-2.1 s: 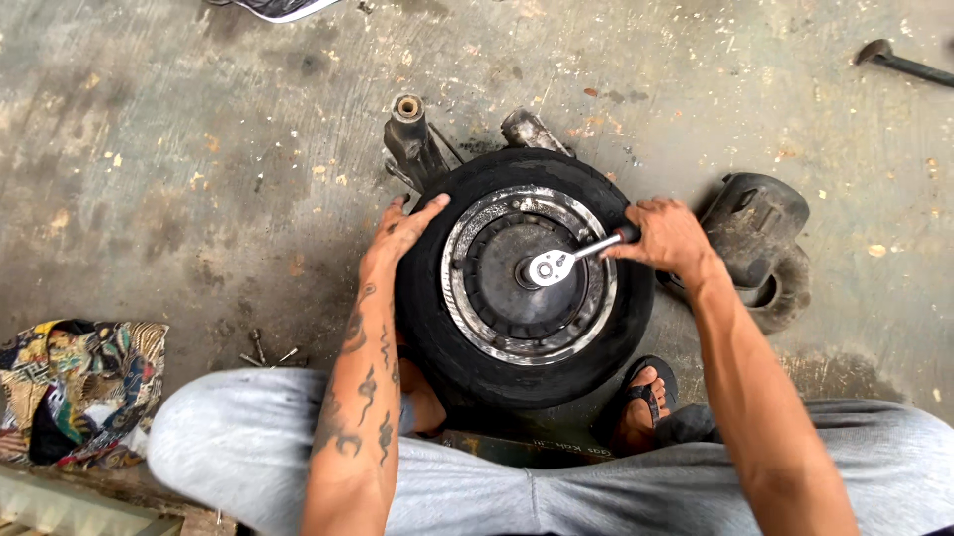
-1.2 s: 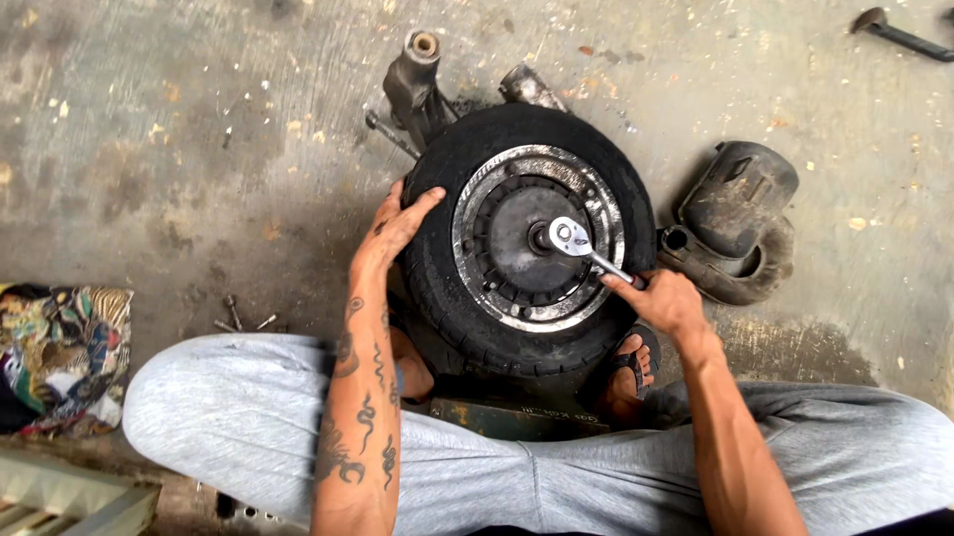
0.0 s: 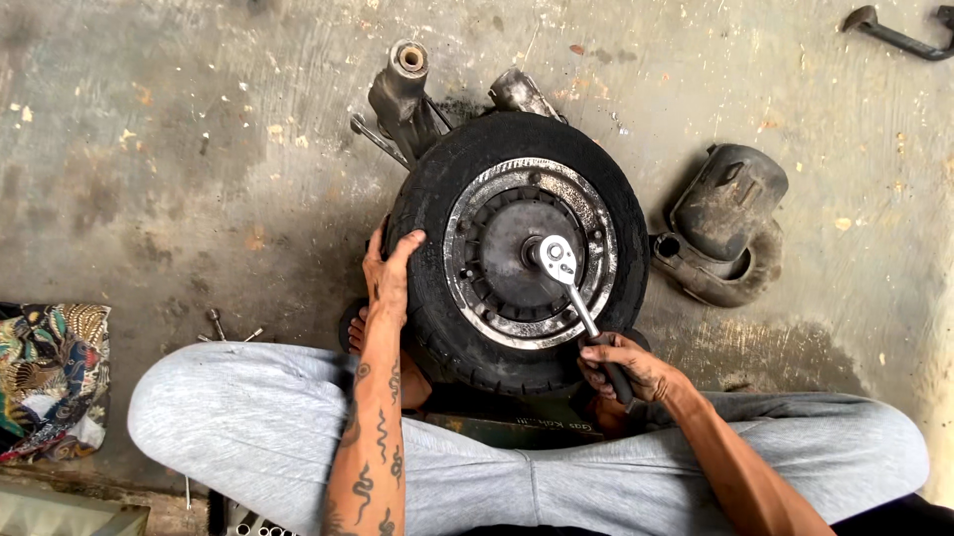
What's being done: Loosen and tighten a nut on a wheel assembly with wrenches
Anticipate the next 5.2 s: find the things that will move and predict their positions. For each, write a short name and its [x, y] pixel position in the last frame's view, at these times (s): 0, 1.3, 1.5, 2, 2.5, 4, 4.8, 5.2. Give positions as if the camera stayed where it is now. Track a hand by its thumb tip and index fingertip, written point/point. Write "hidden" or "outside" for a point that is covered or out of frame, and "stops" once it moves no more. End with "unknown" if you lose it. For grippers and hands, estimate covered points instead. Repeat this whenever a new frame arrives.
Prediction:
chrome ratchet wrench with black grip: [583, 313] [562, 317] [559, 318] [560, 316] [552, 318] [500, 317] [569, 286] [569, 300]
scooter wheel assembly with black tire: [522, 253] [518, 251] [514, 252] [511, 250] [509, 245] [490, 236] [508, 252] [505, 252]
left hand: [431, 233]/[398, 217] [416, 235]/[376, 241] [407, 243]/[376, 246] [411, 244]/[385, 240] [394, 235]/[372, 231] [394, 218]/[375, 207] [406, 219]/[387, 207] [405, 226]/[384, 216]
right hand: [575, 353]/[586, 361] [549, 354]/[568, 369] [544, 356]/[566, 370] [548, 355]/[567, 366] [535, 357]/[553, 372] [461, 336]/[473, 360] [539, 287]/[559, 267] [560, 327]/[591, 319]

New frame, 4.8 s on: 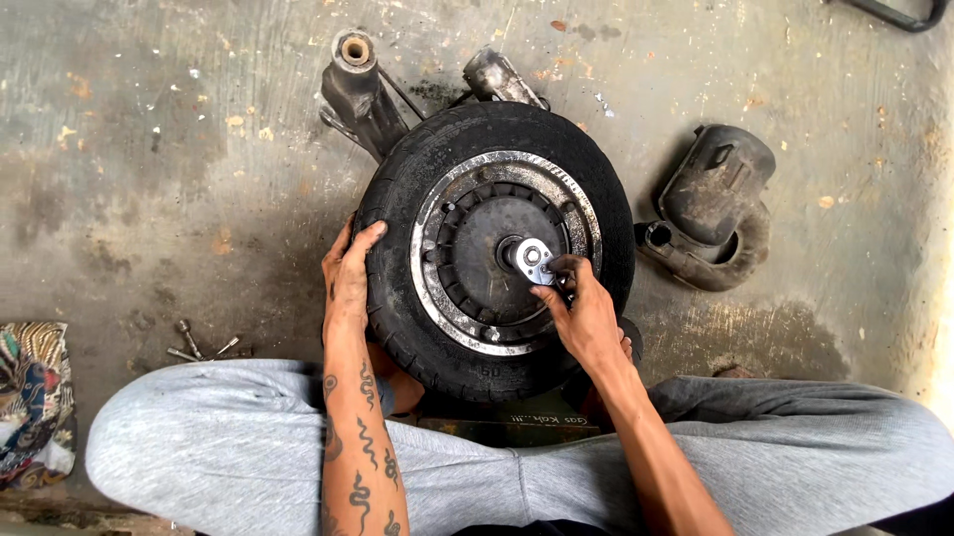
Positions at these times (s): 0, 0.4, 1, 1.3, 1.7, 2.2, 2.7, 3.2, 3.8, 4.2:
chrome ratchet wrench with black grip: [566, 286] [566, 298] [562, 317] [516, 315] [500, 308] [487, 301] [479, 285] [464, 293] [457, 301] [450, 308]
left hand: [390, 223]/[367, 208] [389, 230]/[364, 218] [418, 253]/[373, 238] [421, 265]/[373, 252] [421, 269]/[374, 255] [420, 238]/[369, 243] [432, 175]/[379, 194] [415, 178]/[366, 200] [438, 204]/[364, 168] [440, 196]/[369, 169]
right hand: [534, 288]/[555, 266] [558, 327]/[588, 317] [545, 353]/[567, 366] [473, 328]/[493, 351] [450, 314]/[463, 336] [450, 297]/[453, 326] [448, 278]/[430, 300] [407, 287]/[411, 314] [401, 311]/[410, 327] [391, 317]/[402, 338]

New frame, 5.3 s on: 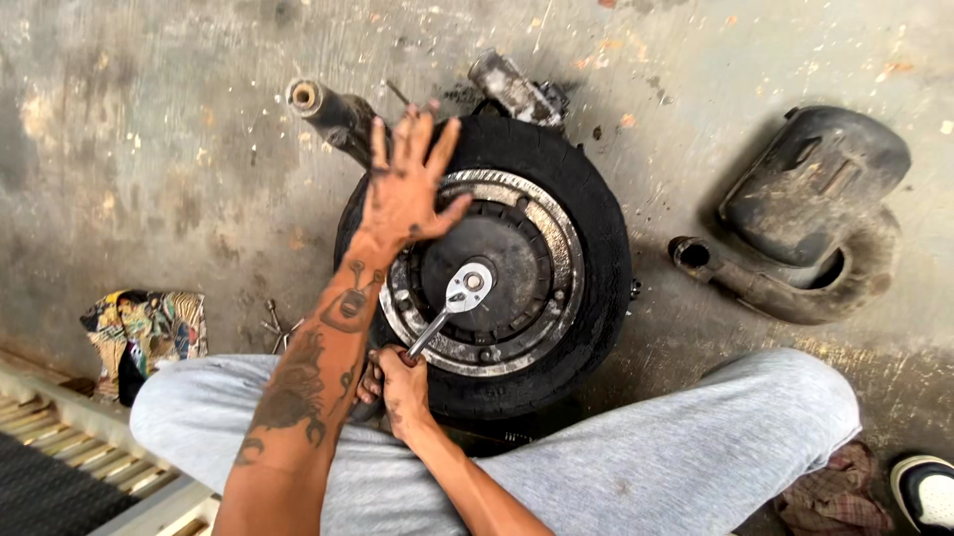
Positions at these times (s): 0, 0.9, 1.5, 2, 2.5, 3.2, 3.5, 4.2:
chrome ratchet wrench with black grip: [429, 332] [444, 342] [445, 348] [442, 349] [432, 329] [408, 321] [411, 328] [415, 336]
scooter wheel assembly with black tire: [481, 270] [482, 265] [489, 258] [483, 256] [473, 272] [465, 277] [450, 281] [471, 271]
left hand: [469, 193]/[458, 118] [472, 187]/[477, 142] [467, 186]/[471, 147] [462, 182]/[460, 145] [490, 196]/[495, 146] [408, 194]/[386, 152] [386, 211]/[366, 172] [380, 231]/[357, 196]
right hand: [369, 353]/[377, 372] [394, 366]/[407, 388] [399, 377]/[408, 393] [401, 374]/[417, 393] [380, 343]/[385, 357] [374, 314]/[404, 319] [384, 330]/[428, 332] [420, 302]/[438, 302]

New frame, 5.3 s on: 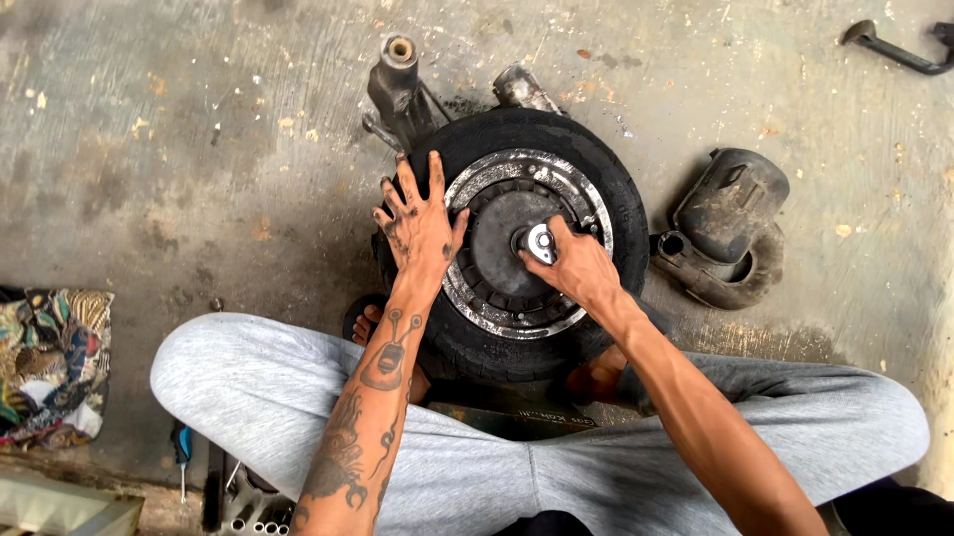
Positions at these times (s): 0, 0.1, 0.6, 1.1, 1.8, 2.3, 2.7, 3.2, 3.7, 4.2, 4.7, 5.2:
chrome ratchet wrench with black grip: [578, 274] [578, 275] [603, 225] [596, 210] [586, 187] [576, 170] stops
large silver adjustable wrench: hidden hidden hidden hidden hidden [292, 446] [292, 446] [287, 428] [338, 410] [260, 395] [127, 360] [194, 249]
scooter wheel assembly with black tire: [519, 244] [519, 243] [516, 244] [517, 246] [526, 243] [511, 220] stops
left hand: [465, 214]/[432, 156] [467, 215]/[434, 156] [558, 252]/[544, 197] [540, 252]/[536, 219] [549, 240]/[539, 208] [365, 62]/[356, 61] [99, 390]/[128, 374] [290, 408]/[287, 405] [326, 399]/[317, 401] [244, 391]/[257, 382] [116, 308]/[147, 313] [163, 164]/[182, 204]
right hand: [525, 260]/[553, 244] [525, 258]/[555, 242] [546, 256]/[541, 220] [625, 199]/[672, 165] [634, 142]/[635, 148] unknown

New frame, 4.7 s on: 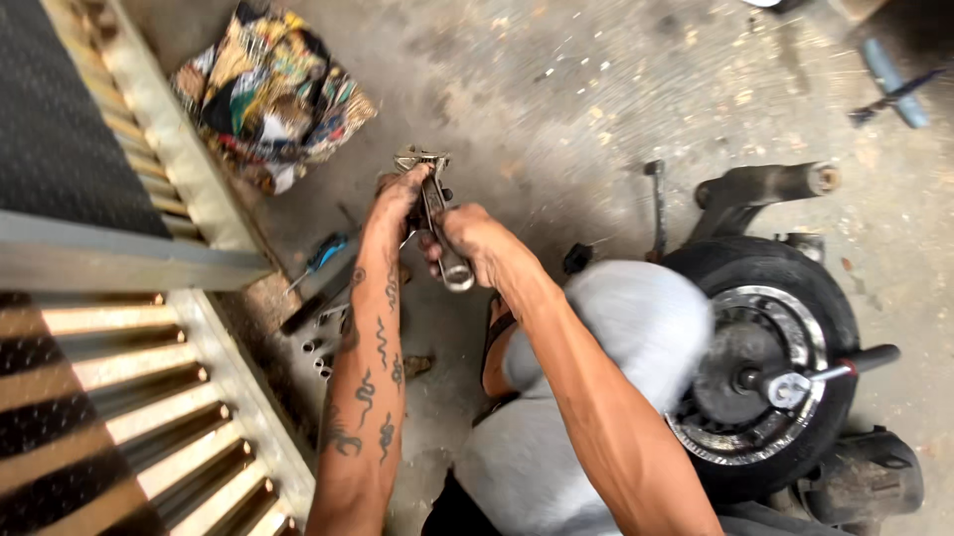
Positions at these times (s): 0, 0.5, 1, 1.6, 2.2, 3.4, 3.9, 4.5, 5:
chrome ratchet wrench with black grip: [832, 372] [832, 372] [832, 372] [840, 383] [834, 376] [847, 386] [841, 382] [840, 370] [818, 359]
large silver adjustable wrench: [440, 217] [626, 220] [778, 419] [843, 441] [840, 435] [885, 458] [846, 440] [856, 434] [863, 453]
left hand: [441, 168]/[437, 182] [611, 127]/[570, 152] [801, 346]/[765, 365] [774, 419]/[790, 361] [794, 410]/[788, 380] [787, 409]/[781, 380] [788, 412]/[783, 381] [780, 425]/[782, 377] [755, 405]/[767, 372]
right hand: [435, 214]/[425, 233] [622, 230]/[607, 239] [791, 371]/[757, 377] [864, 410]/[854, 406] [859, 402]/[848, 406] [909, 436]/[896, 431] [885, 424]/[878, 425] [873, 394]/[864, 402] [891, 430]/[876, 430]

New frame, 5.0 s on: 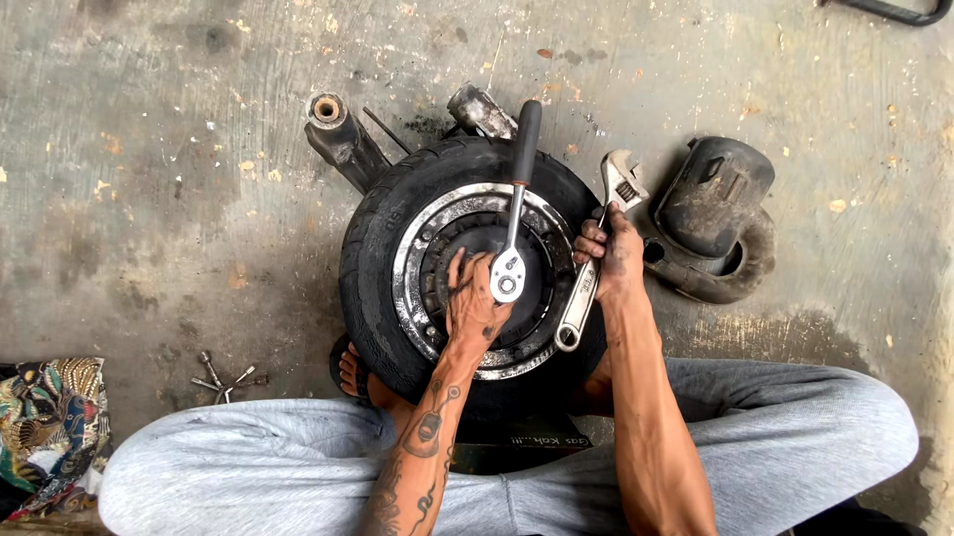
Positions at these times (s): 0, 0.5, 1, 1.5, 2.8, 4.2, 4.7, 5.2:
chrome ratchet wrench with black grip: [516, 205] [508, 203] [510, 201] [512, 197] [519, 202] [206, 206] [196, 421] [251, 448]
large silver adjustable wrench: [598, 250] [542, 258] [539, 254] [545, 251] [551, 233] [246, 217] [232, 405] [275, 433]
left hand: [515, 288]/[493, 258] [518, 296]/[497, 258] [496, 246]/[493, 246] [531, 245]/[518, 256] [520, 247]/[513, 256] [223, 293]/[212, 238] [215, 437]/[215, 421] [270, 451]/[270, 445]
right hand: [608, 202]/[599, 215] [500, 247]/[518, 238] [507, 246]/[515, 232] [539, 230]/[538, 227] [521, 198]/[540, 206] [186, 194]/[219, 180] [213, 414]/[206, 400] [263, 442]/[260, 426]

